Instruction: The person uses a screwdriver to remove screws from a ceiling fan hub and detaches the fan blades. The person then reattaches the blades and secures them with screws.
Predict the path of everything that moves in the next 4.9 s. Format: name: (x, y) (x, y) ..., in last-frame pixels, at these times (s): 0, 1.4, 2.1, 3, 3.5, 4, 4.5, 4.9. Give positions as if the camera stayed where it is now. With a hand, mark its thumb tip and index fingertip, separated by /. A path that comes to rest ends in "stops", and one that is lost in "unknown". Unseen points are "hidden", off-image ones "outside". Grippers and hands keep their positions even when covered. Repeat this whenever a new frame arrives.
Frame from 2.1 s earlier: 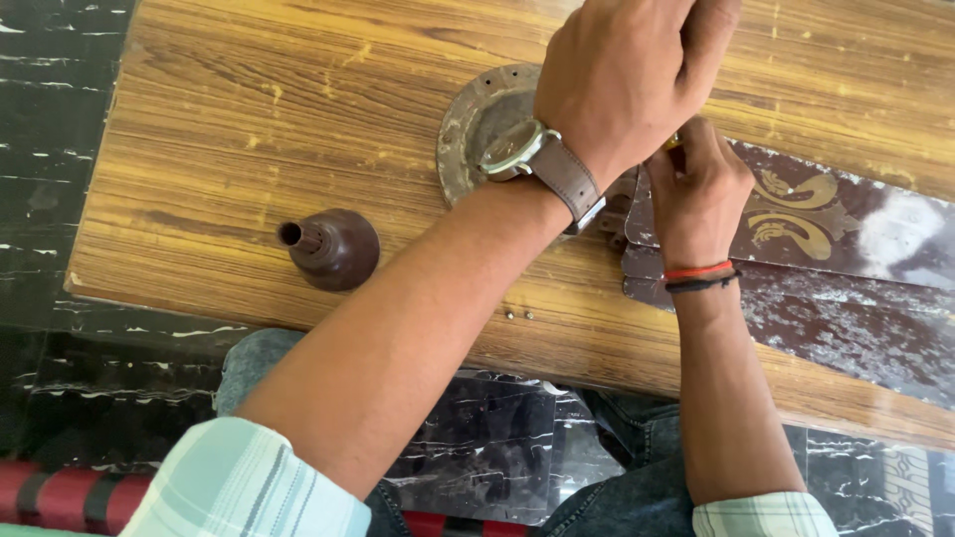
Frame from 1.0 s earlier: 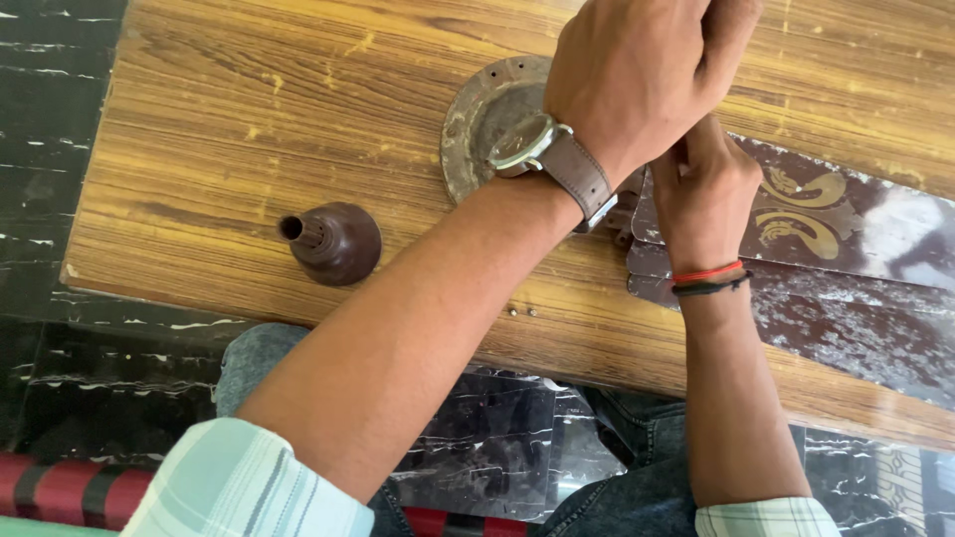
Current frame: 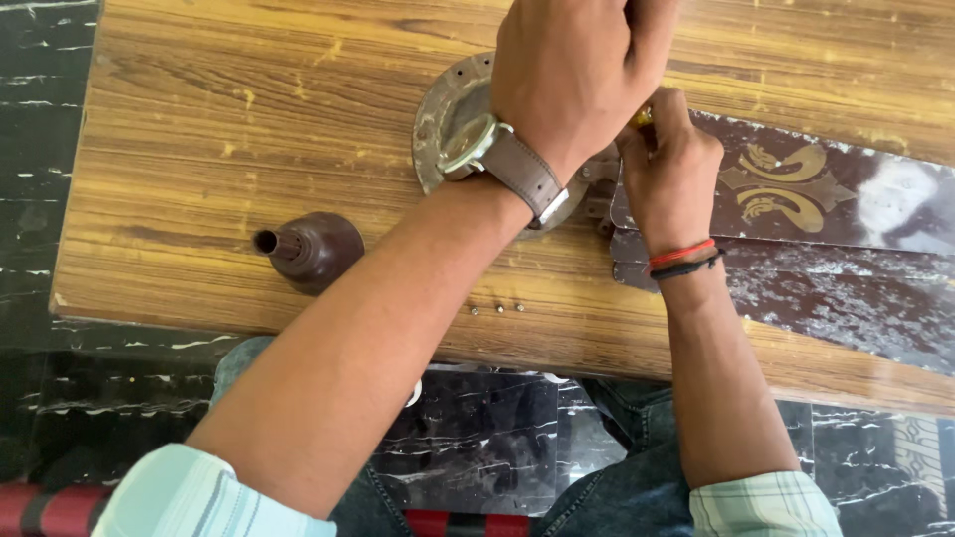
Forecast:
yellow screwdriver: (642, 118) (609, 138) (617, 210) (611, 175) (614, 178) (634, 161) hidden hidden
round metal fan hub with downrod: (489, 140) (489, 138) (493, 157) (511, 159) (522, 157) (520, 159) (512, 157) (508, 161)
brown fan blade with gold motif: (806, 188) (806, 188) (806, 188) outside outside outside outside outside
brown fan blade with gold motif: (818, 264) (818, 264) (818, 264) (818, 264) (818, 264) (818, 264) (835, 226) (834, 230)
left hand: outside/(625, 31) outside/(614, 19) outside outside outside outside/(554, 32) outside/(538, 4) outside
right hand: (625, 119)/(642, 113) (606, 137)/(621, 114) (613, 205)/(625, 194) (628, 173)/(631, 168) (631, 175)/(630, 175) (677, 158)/(667, 154) (635, 269)/(653, 192) (640, 260)/(654, 195)

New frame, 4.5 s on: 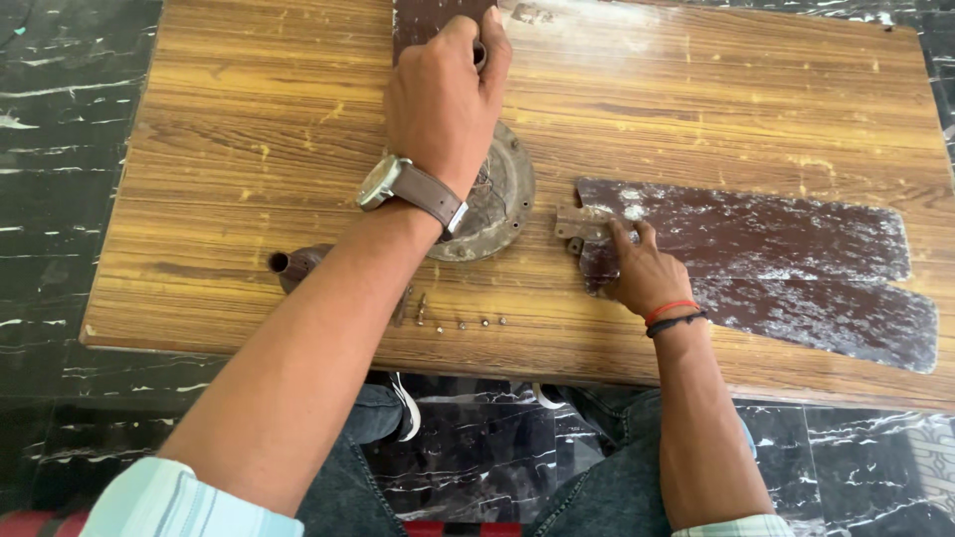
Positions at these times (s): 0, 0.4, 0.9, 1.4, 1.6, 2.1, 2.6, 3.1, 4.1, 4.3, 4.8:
yellow screwdriver: hidden hidden hidden hidden hidden hidden hidden hidden hidden (516, 318) (557, 265)
round metal fan hub with downrod: (466, 191) (465, 195) (460, 196) (450, 201) (427, 186) (426, 196) (438, 196) (433, 192) stops
brown fan blade with gold motif: (437, 15) (429, 17) (429, 17) (429, 17) (414, 20) (357, 37) (379, 38) stops
brown fan blade with gold motif: (743, 233) (743, 236) (755, 239) (711, 251) (691, 243) (681, 234) (692, 233) stops
small metal screw: (501, 319) (501, 319) (501, 319) (501, 319) (501, 319) (501, 319) (501, 319) (501, 319) (501, 319) (498, 321) (522, 273)
left hand: (497, 11)/(476, 68) (530, 29)/(501, 61) (535, 59)/(507, 21) (535, 58)/(497, 95) (562, 68)/(525, 103) (524, 46)/(512, 92) (522, 58)/(502, 107) (520, 51)/(499, 95) (528, 60)/(509, 103) (531, 63)/(510, 105) (539, 69)/(519, 100)
right hand: (605, 290)/(614, 218) (608, 281)/(615, 221) (642, 218)/(651, 209) (567, 177)/(606, 190) (557, 172)/(588, 178) (571, 280)/(597, 213) (585, 261)/(588, 208) (590, 263)/(586, 208) (535, 281)/(541, 270) (501, 326)/(499, 307) (525, 272)/(528, 263)

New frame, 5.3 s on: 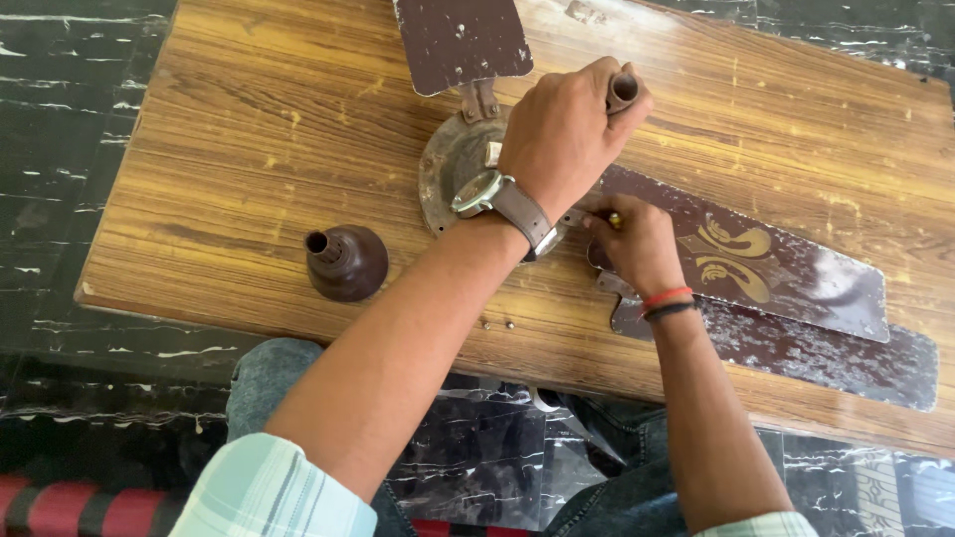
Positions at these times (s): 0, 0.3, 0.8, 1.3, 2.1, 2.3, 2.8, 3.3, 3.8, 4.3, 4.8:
yellow screwdriver: (613, 221) (591, 221) hidden hidden hidden hidden hidden hidden hidden hidden (667, 193)
round metal fan hub with downrod: (492, 182) (487, 180) (480, 178) (479, 176) (492, 177) (494, 177) (497, 174) (498, 176) (497, 177) (496, 176) (514, 172)
left hand: (643, 83)/(613, 107) (653, 91)/(617, 105) (657, 96)/(623, 104) (659, 97)/(624, 102) (654, 104)/(614, 119) (647, 98)/(607, 119) (651, 99)/(606, 120) (648, 96)/(611, 110) (655, 100)/(613, 114) (656, 107)/(613, 124) (652, 96)/(622, 110)
right hand: (588, 220)/(590, 205) (590, 227)/(576, 212) (580, 236)/(579, 226) (576, 224)/(580, 220) (571, 220)/(574, 210) (568, 222)/(575, 216) (565, 221)/(578, 216) (568, 226)/(574, 215) (571, 223)/(581, 219) (571, 224)/(577, 213) (645, 183)/(645, 166)

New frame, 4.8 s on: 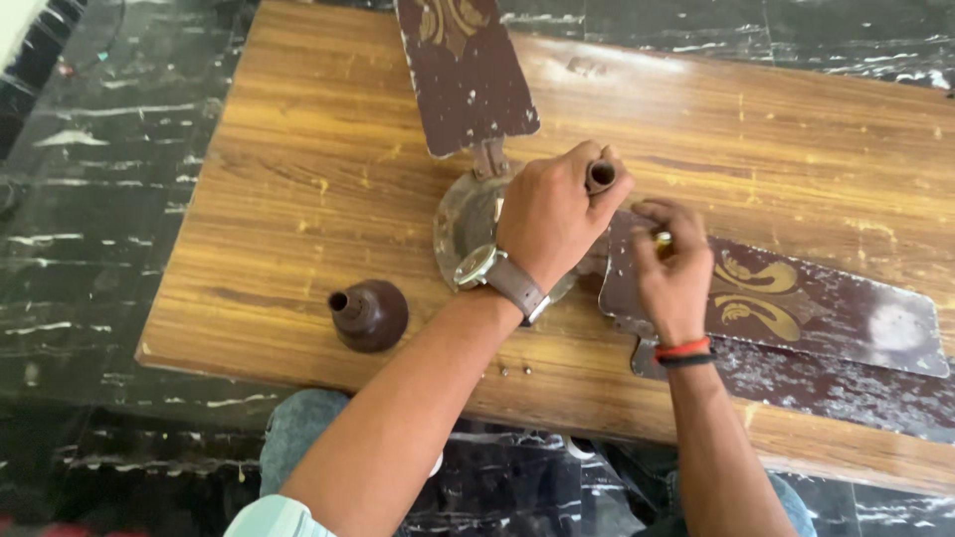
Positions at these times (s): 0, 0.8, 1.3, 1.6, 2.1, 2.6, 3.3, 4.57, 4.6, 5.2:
yellow screwdriver: (661, 240) (624, 251) (595, 260) (602, 256) (603, 257) (579, 256) stops
round metal fan hub with downrod: (504, 233) (496, 236) (491, 235) stops
left hand: (628, 160)/(603, 172) (604, 147)/(580, 177) (612, 157)/(589, 171) (613, 155)/(589, 169) (619, 161)/(589, 175) (624, 163)/(597, 172) (627, 168)/(597, 179) (623, 168)/(596, 175) (623, 167)/(595, 176) (608, 152)/(579, 173)
right hand: (639, 230)/(638, 214) (624, 244)/(642, 241) (588, 255)/(610, 246) (592, 253)/(618, 247) (575, 255)/(619, 260) (585, 250)/(597, 223) (590, 245)/(596, 218) (583, 249)/(590, 217) (583, 249)/(592, 216) (576, 262)/(597, 251)

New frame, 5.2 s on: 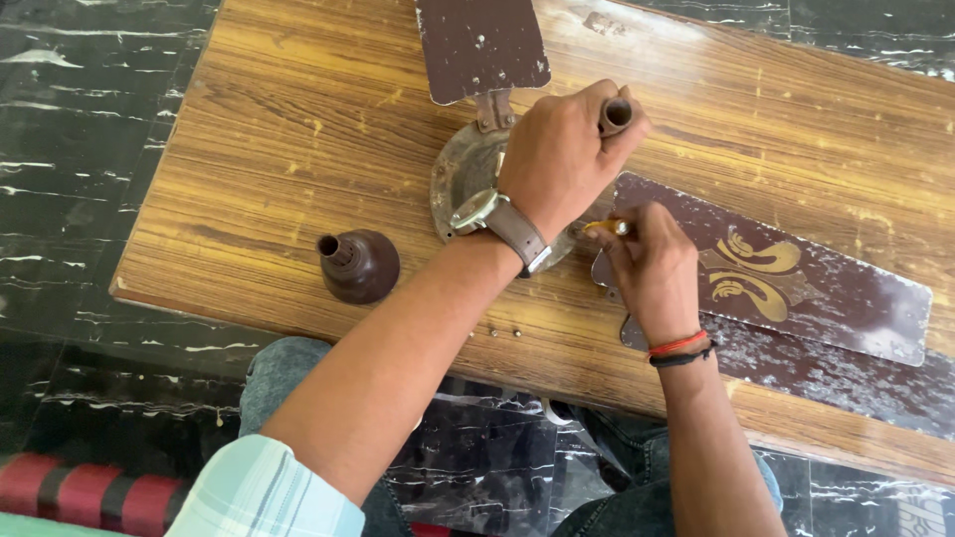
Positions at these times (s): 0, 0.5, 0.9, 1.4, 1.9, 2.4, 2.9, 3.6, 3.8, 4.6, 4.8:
yellow screwdriver: (606, 227) (615, 229) (611, 232) (637, 231) (541, 304) (568, 275) (660, 226) (609, 212) stops
small metal screw: (516, 333) (516, 333) (516, 333) (516, 333) (516, 333) (568, 276) (623, 215) hidden hidden hidden hidden
left hand: (646, 110)/(611, 133) (634, 100)/(601, 134) (635, 104)/(603, 129) (626, 105)/(598, 134) (629, 100)/(599, 126) (631, 105)/(604, 129) (634, 104)/(600, 130) (643, 117)/(613, 129) (642, 118)/(613, 129) (644, 124)/(610, 135) (647, 129)/(620, 133)
right hand: (596, 230)/(619, 220) (593, 222)/(636, 237) (581, 226)/(631, 243) (632, 217)/(635, 215) (528, 331)/(527, 306) (548, 293)/(550, 284) (625, 218)/(625, 210) (603, 215)/(601, 199) (601, 224)/(593, 212) (599, 217)/(602, 207) (599, 218)/(604, 209)

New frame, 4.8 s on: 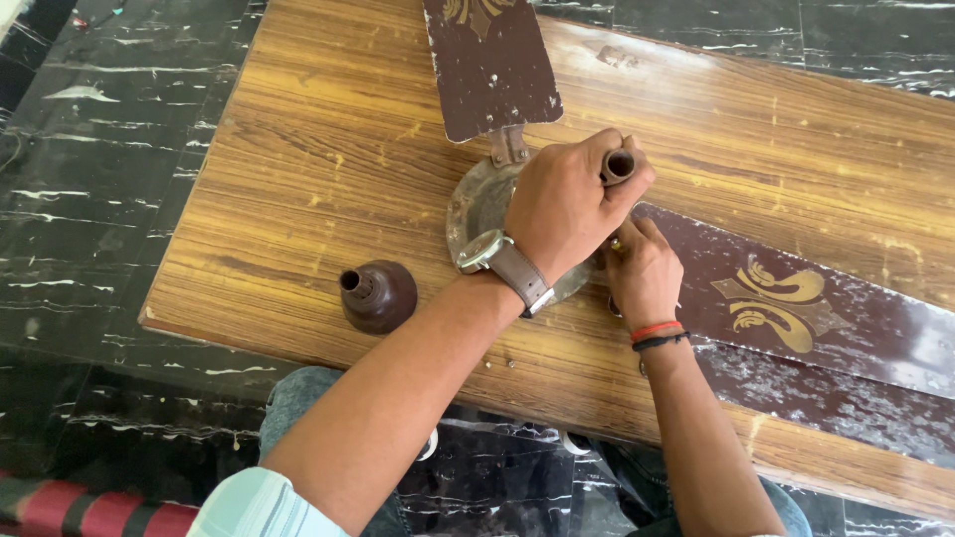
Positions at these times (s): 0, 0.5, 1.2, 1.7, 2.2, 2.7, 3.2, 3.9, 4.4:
yellow screwdriver: (615, 245) (622, 240) (621, 245) (624, 243) (680, 211) (669, 237) (640, 236) (628, 239) (624, 236)
left hand: (654, 167)/(627, 170) (652, 163)/(621, 174) (655, 165)/(619, 177) (655, 164)/(621, 180) (655, 164)/(627, 178) (647, 156)/(620, 171) (649, 158)/(620, 173) (650, 162)/(622, 171) (644, 162)/(613, 184)
right hand: (609, 246)/(614, 237) (602, 237)/(619, 235) (604, 241)/(617, 237) (605, 241)/(620, 236) (655, 212)/(652, 201) (683, 229)/(689, 219) (641, 233)/(654, 222) (635, 244)/(650, 197) (631, 242)/(638, 234)

